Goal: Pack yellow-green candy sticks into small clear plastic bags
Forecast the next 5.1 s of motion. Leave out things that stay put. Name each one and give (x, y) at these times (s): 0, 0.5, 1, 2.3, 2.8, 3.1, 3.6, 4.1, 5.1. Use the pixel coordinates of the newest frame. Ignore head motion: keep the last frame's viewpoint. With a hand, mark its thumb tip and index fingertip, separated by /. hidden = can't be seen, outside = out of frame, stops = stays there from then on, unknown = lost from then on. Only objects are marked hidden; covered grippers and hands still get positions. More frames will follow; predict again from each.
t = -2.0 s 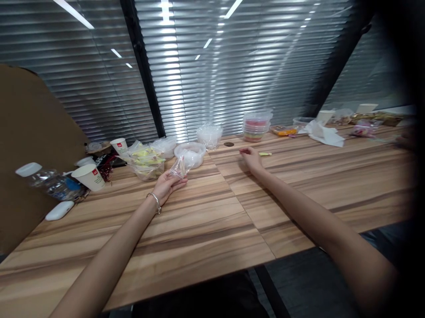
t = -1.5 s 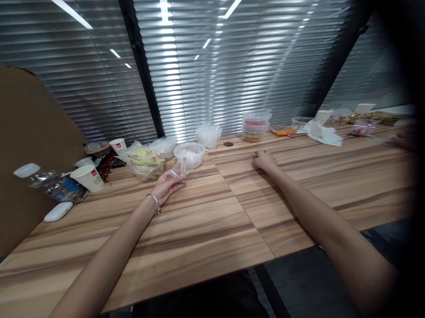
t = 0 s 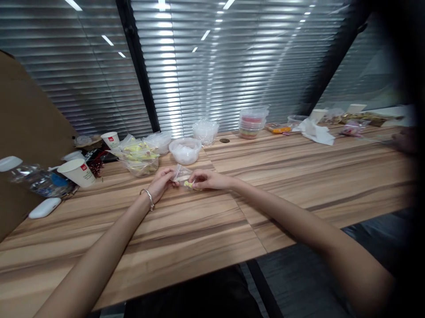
yellow-green candy stick: (189, 185) (196, 174) (201, 168) (190, 168) (192, 169) (190, 170) (189, 173) (187, 174) (185, 173)
left hand: (178, 173)/(180, 173) (177, 171)/(177, 170) (180, 172)/(182, 171) (175, 169)/(173, 159) (182, 175)/(180, 163) (184, 177)/(180, 164) (185, 180)/(183, 167) (186, 181)/(186, 168) (184, 178)/(182, 167)
right hand: (196, 187)/(192, 185) (198, 176)/(193, 174) (202, 166)/(199, 156) (197, 170)/(195, 170) (199, 168)/(196, 170) (198, 169)/(196, 171) (198, 171)/(195, 172) (196, 172)/(196, 174) (196, 175)/(194, 175)

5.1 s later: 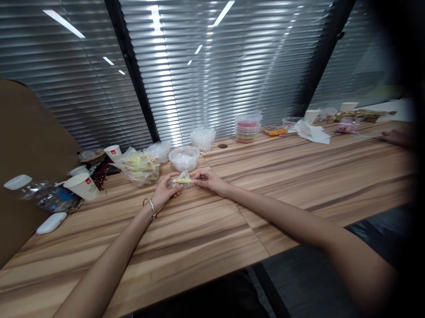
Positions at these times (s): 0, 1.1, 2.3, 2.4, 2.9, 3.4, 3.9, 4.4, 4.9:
right hand: (195, 182)/(194, 182) (196, 184)/(195, 179) (193, 184)/(191, 182) (193, 185)/(192, 182) (193, 193)/(192, 185) (193, 189)/(189, 185) (194, 193)/(186, 184) (193, 192)/(186, 184) (194, 185)/(187, 179)

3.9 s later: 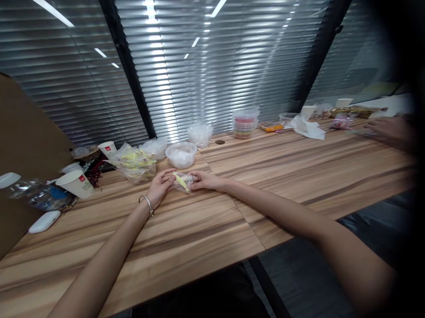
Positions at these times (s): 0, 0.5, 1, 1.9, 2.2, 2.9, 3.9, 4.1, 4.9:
yellow-green candy stick: (181, 181) (180, 180) (182, 175) (182, 177) (183, 179) (186, 186) stops
left hand: (176, 177)/(177, 170) (177, 178)/(179, 174) (181, 184)/(182, 172) (179, 181)/(182, 176) (179, 179)/(184, 177) (181, 180)/(184, 178) (182, 185)/(184, 181) (182, 184)/(183, 177) (180, 179)/(183, 179)
right hand: (191, 189)/(183, 181) (190, 189)/(183, 181) (191, 182)/(184, 175) (193, 172)/(188, 169) (192, 174)/(189, 172) (190, 178)/(190, 179) (190, 180)/(190, 179) (192, 176)/(188, 174) (191, 175)/(189, 177)

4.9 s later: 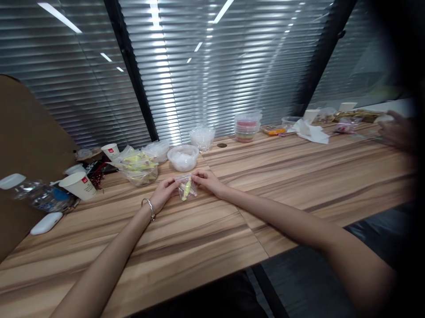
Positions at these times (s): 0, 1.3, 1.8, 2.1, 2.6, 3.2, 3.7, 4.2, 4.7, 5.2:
small clear plastic bag: (187, 188) (189, 191) (189, 192) (189, 192) (190, 193) (189, 192) (189, 193) (188, 194) (188, 196) (189, 199)
yellow-green candy stick: (187, 189) (189, 193) (189, 193) (190, 193) (189, 194) (189, 194) (189, 195) (188, 196) (188, 197) (189, 200)
left hand: (181, 182)/(185, 182) (185, 185)/(187, 187) (185, 185)/(188, 186) (186, 185)/(188, 186) (184, 185)/(188, 185) (185, 185)/(188, 185) (185, 185)/(188, 186) (184, 185)/(186, 188) (186, 188)/(188, 190) (188, 189)/(188, 190)
right hand: (193, 178)/(191, 180) (192, 181)/(192, 184) (192, 181)/(192, 184) (192, 181)/(192, 184) (191, 181)/(193, 185) (192, 182)/(192, 185) (192, 182)/(193, 186) (191, 183)/(191, 186) (191, 186)/(193, 189) (191, 188)/(192, 190)

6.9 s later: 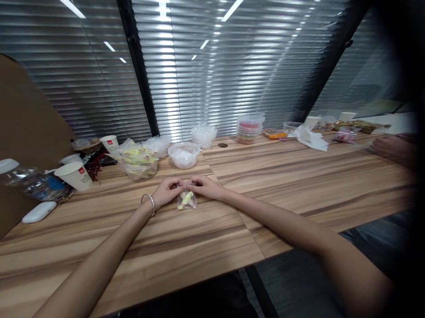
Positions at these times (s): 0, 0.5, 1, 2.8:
small clear plastic bag: (187, 198) (186, 196) (188, 193) (177, 173)
yellow-green candy stick: (187, 200) (186, 197) (188, 194) (179, 173)
left hand: (188, 187)/(187, 190) (186, 185)/(186, 187) (186, 182)/(185, 186) (173, 172)/(174, 171)
right hand: (188, 186)/(189, 191) (189, 184)/(189, 188) (191, 180)/(193, 185) (193, 205)/(182, 213)

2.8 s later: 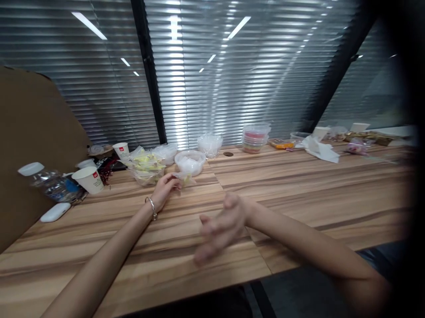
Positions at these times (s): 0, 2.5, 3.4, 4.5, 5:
small clear plastic bag: (184, 180) (158, 163) hidden hidden hidden
small clear plastic bag: hidden (190, 152) (196, 185) (197, 199) hidden
left hand: (180, 179)/(181, 178) (165, 160)/(155, 165) (201, 200)/(200, 178) (200, 205)/(202, 189) (200, 206)/(206, 196)
right hand: (199, 213)/(188, 220) (188, 148)/(189, 147) (193, 189)/(197, 190) (196, 199)/(189, 190) (197, 201)/(187, 197)

